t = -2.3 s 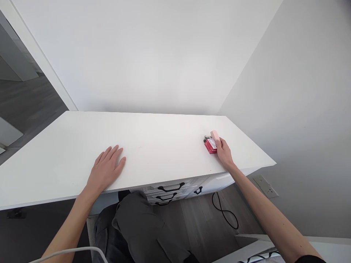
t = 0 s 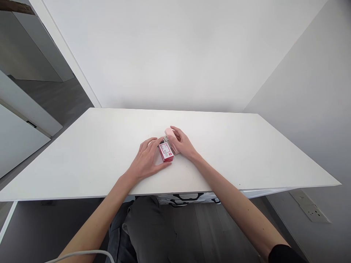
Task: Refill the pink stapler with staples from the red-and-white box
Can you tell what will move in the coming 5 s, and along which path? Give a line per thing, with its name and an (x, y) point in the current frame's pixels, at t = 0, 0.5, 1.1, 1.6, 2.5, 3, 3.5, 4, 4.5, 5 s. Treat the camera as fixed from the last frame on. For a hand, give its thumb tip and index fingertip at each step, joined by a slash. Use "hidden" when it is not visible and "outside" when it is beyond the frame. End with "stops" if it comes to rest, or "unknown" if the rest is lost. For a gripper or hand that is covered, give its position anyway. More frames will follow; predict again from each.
pink stapler: (172, 139) (172, 139) (172, 139) (172, 140) (171, 140) (172, 141) (171, 141) (169, 141) (163, 144) (162, 146)
red-and-white staple box: (166, 150) (166, 150) (166, 150) (166, 150) (117, 140) stops
red-and-white staple box: (166, 155) (166, 155) (166, 155) (166, 155) (115, 144) (109, 144) stops
red-and-white staple box: (167, 159) (167, 160) (167, 160) (167, 160) (114, 147) (100, 147) (94, 154) stops
small black binder clips: (161, 142) (160, 142) (124, 134) (108, 131) stops
left hand: (170, 162)/(165, 138) (162, 152)/(162, 137) (129, 140)/(126, 130) (146, 154)/(142, 136) (126, 149)/(104, 131) (116, 149)/(90, 129) (106, 156)/(85, 133) (132, 154)/(133, 143) (160, 148)/(159, 147) (162, 148)/(159, 153)
right hand: (168, 135)/(168, 126) (174, 129)/(170, 127) (172, 130)/(169, 127) (168, 136)/(169, 127) (168, 136)/(169, 128) (169, 137)/(170, 128) (168, 138)/(169, 128) (166, 142)/(166, 134) (162, 146)/(160, 142) (160, 148)/(160, 144)

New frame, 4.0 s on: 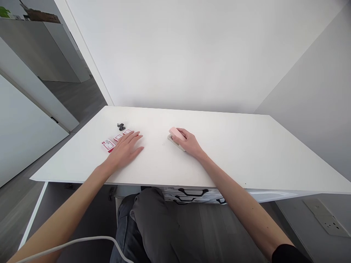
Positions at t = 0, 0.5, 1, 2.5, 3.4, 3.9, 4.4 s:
pink stapler: (177, 137) (171, 139) (169, 140) (175, 142) (187, 148) (191, 148) (192, 150)
left hand: (142, 147)/(143, 137) (168, 143)/(167, 142) (170, 143)/(166, 147) (174, 148)/(172, 145) (179, 153)/(177, 144) (183, 142)/(186, 146) (181, 144)/(184, 148)
right hand: (173, 137)/(173, 130) (170, 141)/(168, 137) (168, 143)/(168, 139) (179, 133)/(178, 136) (197, 149)/(196, 145) stops

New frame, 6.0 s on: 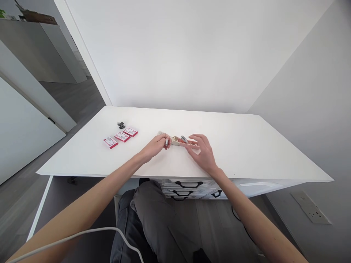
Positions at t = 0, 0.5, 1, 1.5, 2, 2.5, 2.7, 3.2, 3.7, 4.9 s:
red-and-white staple box: (131, 131) (131, 131) (130, 133) (140, 137) (156, 159) (163, 160) (164, 160) (162, 160) (159, 158) (165, 160)
strip of metal staples: (167, 142) (167, 149) (168, 155) (168, 155) (171, 160) hidden hidden hidden (156, 154) hidden
left hand: (166, 142)/(168, 144) (163, 148)/(168, 147) (133, 139)/(124, 129) (145, 141)/(138, 130) (158, 165)/(158, 156) (165, 165)/(163, 156) (167, 166)/(166, 157) (157, 157)/(155, 151) (151, 154)/(155, 150) (157, 157)/(156, 151)
right hand: (187, 146)/(187, 137) (163, 147)/(157, 147) (167, 157)/(167, 155) (167, 156)/(167, 155) (171, 162)/(171, 160) (173, 167)/(171, 166) (176, 162)/(176, 163) (159, 160)/(160, 158) (154, 156)/(155, 155) (170, 163)/(169, 157)

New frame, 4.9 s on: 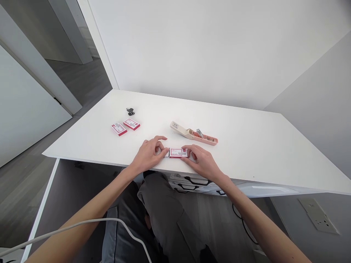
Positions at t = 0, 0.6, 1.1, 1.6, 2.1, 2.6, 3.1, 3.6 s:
pink stapler: (194, 134) (194, 134) (194, 134) (194, 134) (194, 134) (197, 135) (197, 141) (191, 142)
red-and-white staple box: (177, 153) (177, 154) (176, 153) (132, 137) stops
left hand: (169, 149)/(167, 142) (170, 149)/(170, 142) (174, 159)/(172, 150) (132, 141)/(126, 134) (170, 140)/(161, 128) (179, 125)/(176, 128) (187, 137)/(187, 135) (185, 143)/(188, 138)
right hand: (183, 157)/(182, 150) (181, 158)/(181, 151) (182, 159)/(181, 149) (192, 154)/(189, 148) (214, 145)/(216, 137) (217, 136)/(216, 134) (207, 132)/(205, 132) (190, 137)/(193, 137)

